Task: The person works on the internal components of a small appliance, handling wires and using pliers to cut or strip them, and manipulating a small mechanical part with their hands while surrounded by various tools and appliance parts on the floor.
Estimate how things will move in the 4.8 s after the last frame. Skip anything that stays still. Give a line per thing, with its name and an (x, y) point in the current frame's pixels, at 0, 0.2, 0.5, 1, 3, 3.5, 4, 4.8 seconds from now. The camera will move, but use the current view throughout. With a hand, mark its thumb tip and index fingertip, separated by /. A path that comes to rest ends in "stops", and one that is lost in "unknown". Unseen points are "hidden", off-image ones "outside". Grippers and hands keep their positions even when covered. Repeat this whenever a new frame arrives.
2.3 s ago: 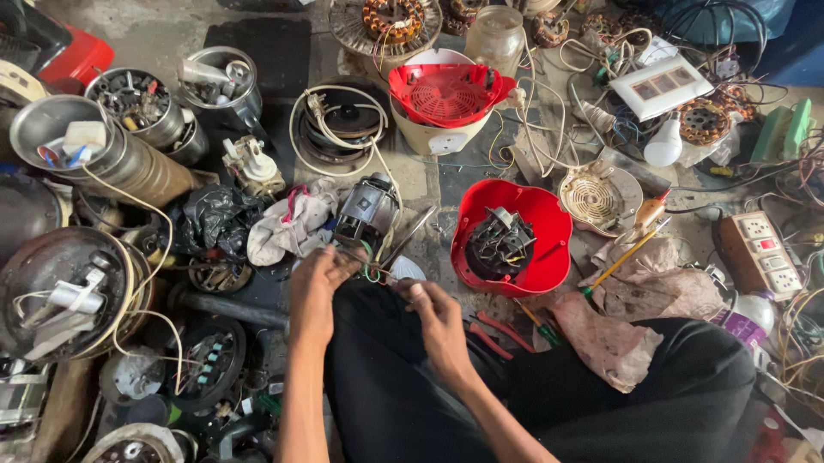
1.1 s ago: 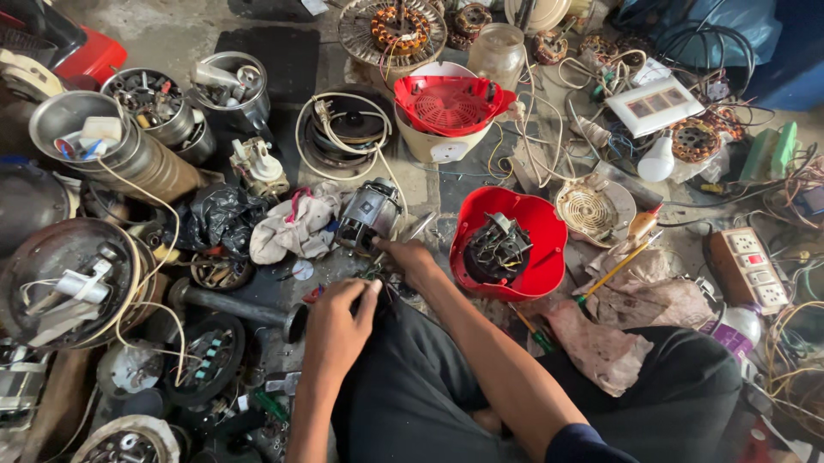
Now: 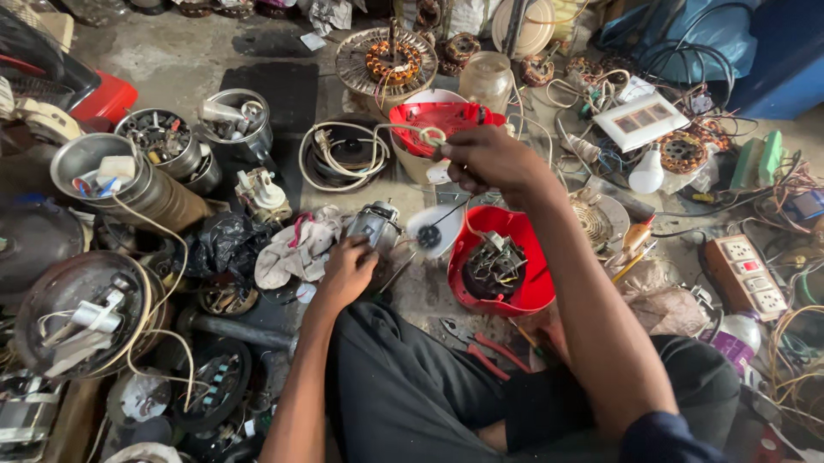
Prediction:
silver electric motor: (373, 231) (372, 232) (368, 226) (365, 233) (287, 92) (279, 107) stops
white power cord: (376, 141) (383, 141) (378, 150) (370, 154) (374, 142) (374, 142) (358, 157) (351, 201)
white triangular switch panel: (435, 231) (417, 213) (429, 244) (439, 225) (463, 176) (463, 176) (422, 190) (420, 414)
left hand: (378, 253)/(373, 249) (394, 267)/(375, 258) (380, 245)/(380, 247) (383, 250)/(342, 222) (304, 95)/(260, 84) (437, 170)/(435, 166) (412, 162)/(411, 164) (403, 313)/(407, 300)
right hand: (450, 153)/(441, 160) (445, 142)/(442, 152) (423, 170)/(414, 176) (465, 164)/(462, 171) (379, 290)/(385, 292) (376, 293)/(381, 298) (424, 341)/(426, 334) (429, 361)/(402, 342)

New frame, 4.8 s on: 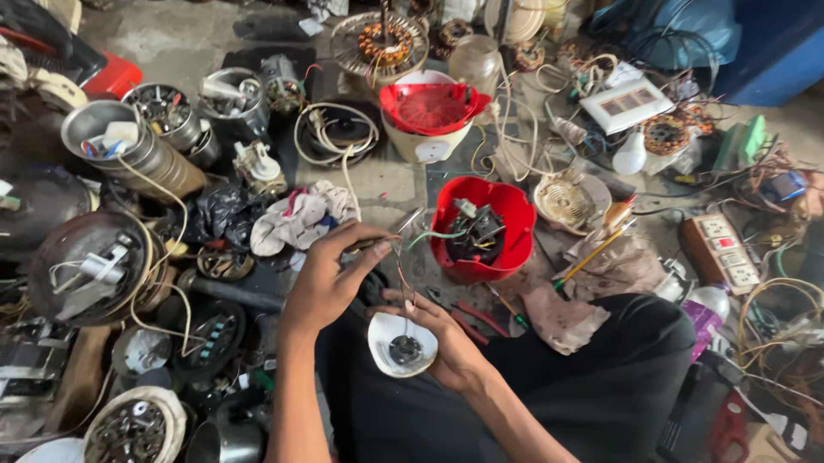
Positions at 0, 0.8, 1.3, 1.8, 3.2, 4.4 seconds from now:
white power cord: (345, 157) (362, 146) stops
white triangular switch panel: (402, 345) (388, 358) (442, 331) stops
small rotary switch with wires: (465, 208) (465, 208) (436, 203) (426, 221) (433, 230) (438, 229)
left hand: (387, 247)/(391, 239) (379, 340)/(388, 329) (433, 252)/(414, 217) (432, 248)/(426, 235) (423, 263)/(413, 243) (429, 262)/(420, 255)
right hand: (413, 303)/(389, 289) (435, 311)/(429, 297) (445, 235)/(447, 217) (475, 225)/(472, 208) (447, 249)/(444, 239) (444, 254)/(444, 238)

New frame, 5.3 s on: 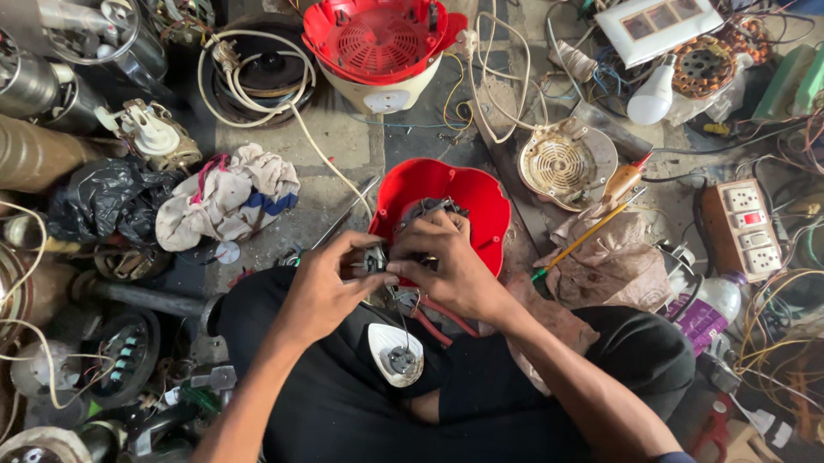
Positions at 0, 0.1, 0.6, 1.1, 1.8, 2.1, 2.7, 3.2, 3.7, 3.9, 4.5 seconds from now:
red appliance housing with motor: (440, 221) (439, 221) (439, 227) (442, 232) (442, 235) (445, 233) (449, 233) (452, 235) (452, 238) stops
small rotary switch with wires: (372, 261) (355, 261) (356, 263) (368, 247) hidden hidden hidden hidden (368, 272) stops
left hand: (389, 281)/(379, 246) (379, 277)/(368, 242) (368, 282)/(369, 242) (385, 267)/(375, 233) (411, 259)/(397, 268) (419, 244)/(415, 241) (428, 254)/(421, 250) (414, 207)/(404, 205) (424, 223)/(420, 224) (417, 201)/(413, 206) (422, 222)/(412, 217)
right hand: (395, 273)/(394, 263) (402, 271)/(401, 262) (414, 254)/(412, 242) (448, 284)/(441, 268) (429, 297)/(417, 283) (431, 294)/(420, 276) (430, 296)/(412, 275) (424, 275)/(424, 242) (434, 260)/(433, 242) (422, 280)/(422, 265) (444, 223)/(440, 211)

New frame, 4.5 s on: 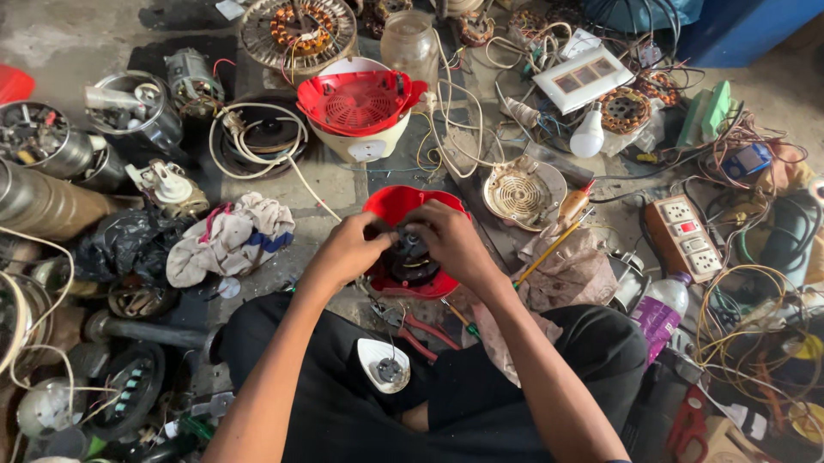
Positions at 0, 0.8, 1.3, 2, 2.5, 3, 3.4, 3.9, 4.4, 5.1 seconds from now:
left hand: (394, 233)/(386, 232) (387, 237)/(380, 220) (368, 238)/(365, 240) (378, 229)/(374, 229) (372, 206)/(376, 216) (376, 217)/(355, 216) (363, 240)/(362, 223) (325, 240)/(343, 227) (345, 247)/(346, 228) (355, 290)/(339, 257)
right hand: (411, 229)/(407, 219) (401, 239)/(395, 229) (403, 245)/(387, 222) (411, 259)/(389, 245) (406, 267)/(384, 255) (398, 236)/(397, 208) (382, 234)/(377, 223) (377, 241)/(372, 231) (373, 244)/(367, 230) (390, 249)/(397, 235)

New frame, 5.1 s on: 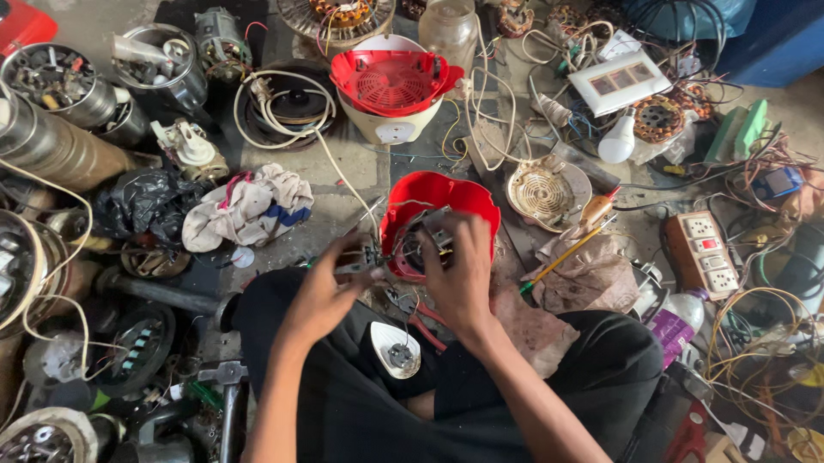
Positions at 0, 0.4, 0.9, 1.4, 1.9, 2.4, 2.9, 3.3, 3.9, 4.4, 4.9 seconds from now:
small rotary switch with wires: (369, 257) (372, 259) (380, 254) (392, 256) (393, 262) (405, 261) (411, 262) (417, 253) (410, 254) stops
left hand: (380, 274)/(366, 238) (386, 270)/(378, 240) (388, 266)/(388, 240) (394, 268)/(395, 243) (391, 263)/(397, 234) (396, 260)/(406, 241) (404, 255)/(417, 239) (409, 258)/(416, 234) (398, 238)/(403, 240) (386, 240)/(399, 232) (384, 237)/(398, 228)
right hand: (423, 236)/(433, 223) (396, 266)/(374, 241) (408, 250)/(402, 238) (413, 247)/(407, 241) (407, 253)/(404, 245) (420, 248)/(419, 241) (427, 247)/(421, 240) (432, 231)/(430, 227) (416, 257)/(419, 237) (422, 253)/(418, 242) (425, 242)/(426, 247)

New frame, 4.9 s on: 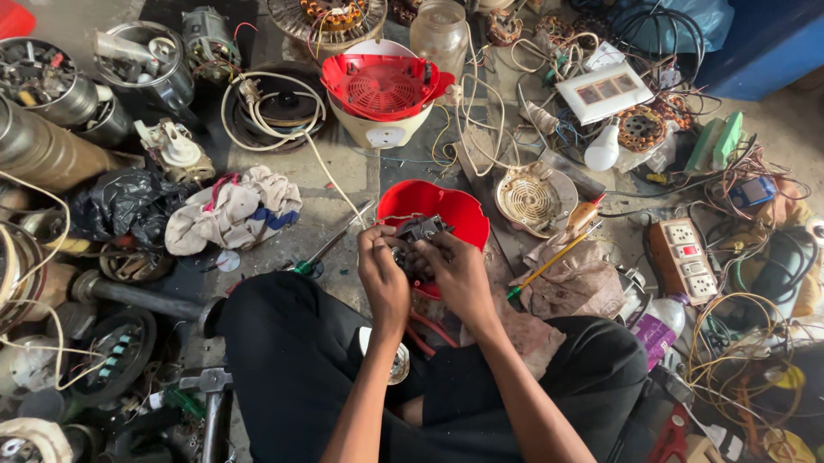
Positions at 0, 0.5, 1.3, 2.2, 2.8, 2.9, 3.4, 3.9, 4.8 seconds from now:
short thin wire piece: hidden hidden hidden hidden hidden hidden (418, 154) (366, 142) (421, 239)
left hand: (379, 240)/(393, 232) (376, 234)/(396, 231) (369, 241)/(374, 240) (359, 188)/(363, 180) (420, 160)/(431, 146) (421, 161)/(431, 152) (416, 155)/(411, 153) (358, 147)/(364, 148) (425, 259)/(406, 252)
right hand: (420, 246)/(421, 250) (419, 260)/(421, 248) (459, 262)/(465, 240) (428, 350)/(426, 328) (425, 346)/(426, 326) (426, 345)/(427, 324) (425, 353)/(424, 323) (423, 355)/(423, 331) (418, 353)/(405, 313)

